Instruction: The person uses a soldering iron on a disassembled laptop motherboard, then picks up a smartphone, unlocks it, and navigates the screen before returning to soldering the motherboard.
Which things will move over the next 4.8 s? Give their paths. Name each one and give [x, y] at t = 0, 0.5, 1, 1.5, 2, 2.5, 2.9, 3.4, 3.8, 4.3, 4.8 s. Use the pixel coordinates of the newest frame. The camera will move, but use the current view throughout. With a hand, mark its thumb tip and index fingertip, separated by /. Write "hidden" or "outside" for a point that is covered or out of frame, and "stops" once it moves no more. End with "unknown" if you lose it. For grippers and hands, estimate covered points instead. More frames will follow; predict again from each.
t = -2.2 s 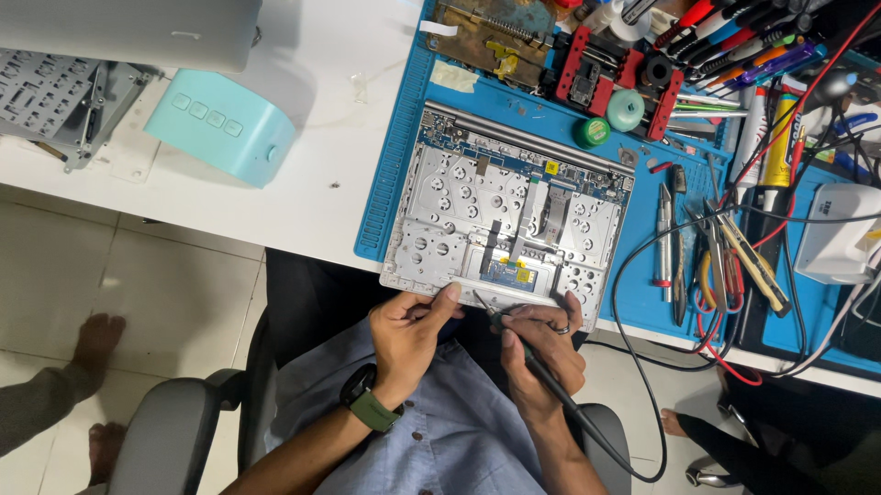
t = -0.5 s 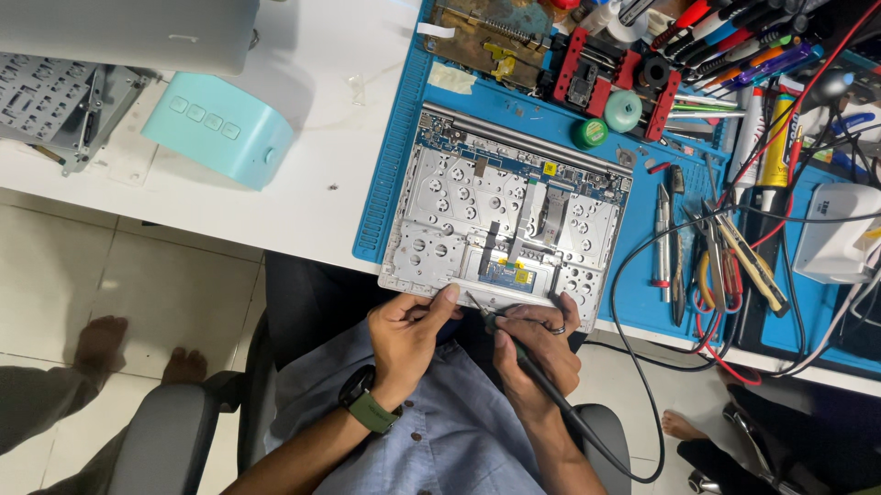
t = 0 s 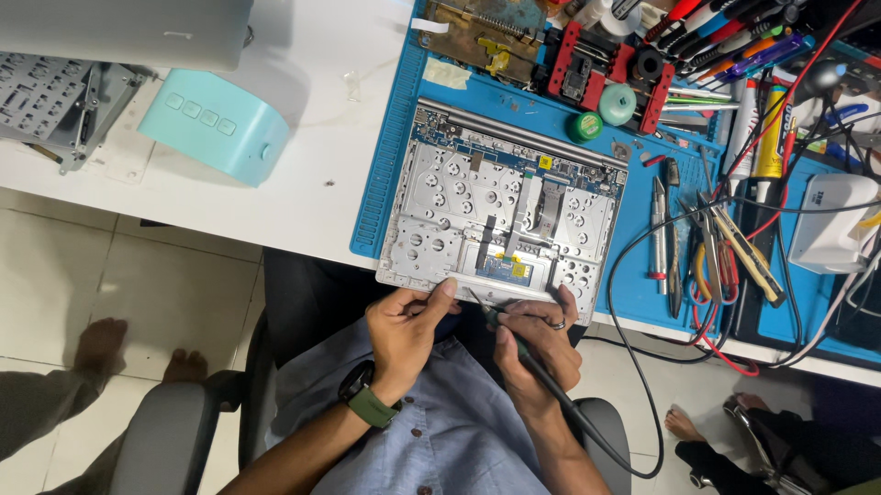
soldering iron with dark green handle: [524, 352] [570, 354] [620, 365] [608, 375] [592, 366] [595, 369] [591, 373] [590, 375] [588, 374] [584, 376] [661, 383]
left hand: [452, 293]/[450, 311] [452, 293]/[447, 314] [467, 293]/[468, 313] [501, 340]/[485, 359] [525, 319]/[533, 312] [527, 316]/[521, 327] [536, 313]/[524, 326] [533, 308]/[519, 330] [532, 307]/[518, 330] [529, 307]/[517, 329] [532, 326]/[529, 318]
right hand: [501, 334]/[502, 332] [556, 347]/[558, 339] [598, 356]/[606, 342] [577, 353]/[580, 347] [569, 349]/[570, 344] [565, 356]/[570, 348] [561, 360]/[562, 354] [561, 359]/[561, 354] [561, 361]/[561, 354] [557, 358]/[559, 355] [646, 369]/[650, 351]

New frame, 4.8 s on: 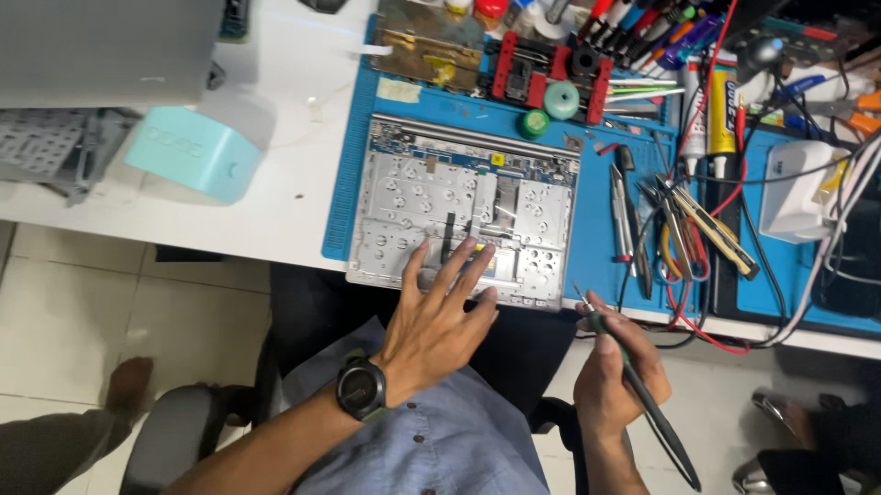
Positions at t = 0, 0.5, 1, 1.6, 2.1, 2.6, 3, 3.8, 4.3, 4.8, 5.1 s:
soldering iron with dark green handle: [621, 357] [585, 327] [375, 231] [364, 235] [361, 243] [356, 245] [353, 250] [596, 370] [550, 357] stops
left hand: [491, 313]/[489, 306] [290, 217]/[283, 196] [293, 208]/[294, 200] [294, 209]/[300, 206] [295, 207]/[300, 206] [294, 210]/[301, 209] [291, 211]/[300, 211] [345, 273]/[338, 250] [480, 309]/[488, 303] [485, 309]/[497, 301] [487, 312]/[497, 301]
right hand: [604, 345]/[608, 327] [558, 316]/[575, 294] [323, 225]/[324, 212] [318, 222]/[312, 210] [318, 227]/[310, 213] [318, 231]/[307, 216] [322, 233]/[310, 220] [574, 357]/[583, 345] [527, 344]/[534, 334] stops

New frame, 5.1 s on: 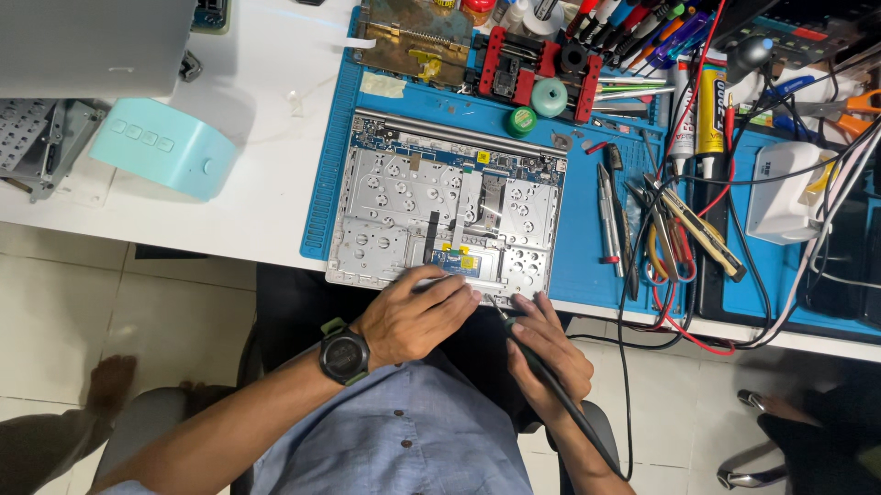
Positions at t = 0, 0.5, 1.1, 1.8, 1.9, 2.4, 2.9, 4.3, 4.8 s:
right hand: [511, 350]/[515, 339] [515, 355]/[509, 347] [510, 355]/[499, 349] [513, 354]/[512, 338] stops

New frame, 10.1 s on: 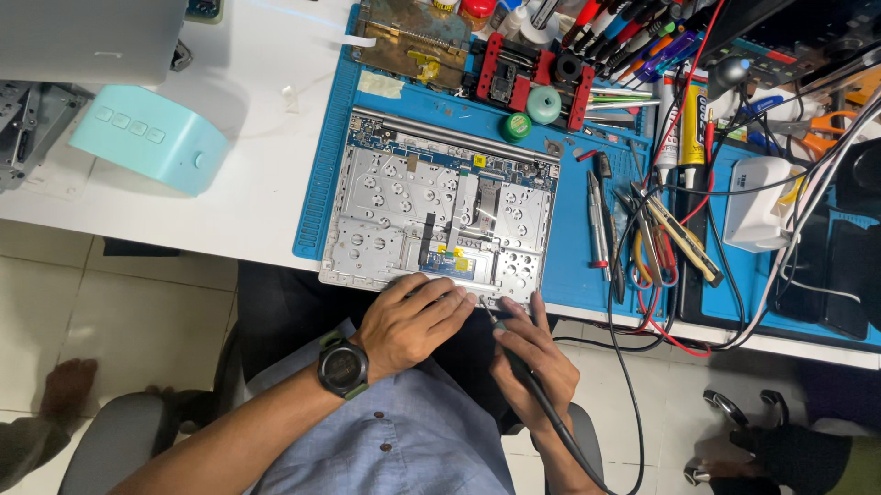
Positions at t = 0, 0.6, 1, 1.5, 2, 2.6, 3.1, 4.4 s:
soldering iron with dark green handle: [518, 364] [520, 361] [521, 361] [568, 364] [607, 376] [583, 373] [564, 353] [561, 339]
left hand: [463, 313]/[474, 307] [465, 312]/[473, 308] [465, 312]/[474, 307] [466, 308]/[478, 306] [453, 321]/[478, 309] [430, 299]/[436, 319] [488, 347]/[468, 363] [512, 315]/[514, 292]
right hand: [498, 353]/[499, 346] [499, 353]/[501, 341] [500, 348]/[497, 340] [548, 355]/[552, 343] [592, 368]/[605, 358] [566, 360]/[573, 352] [540, 344]/[549, 331] [535, 327]/[542, 321]

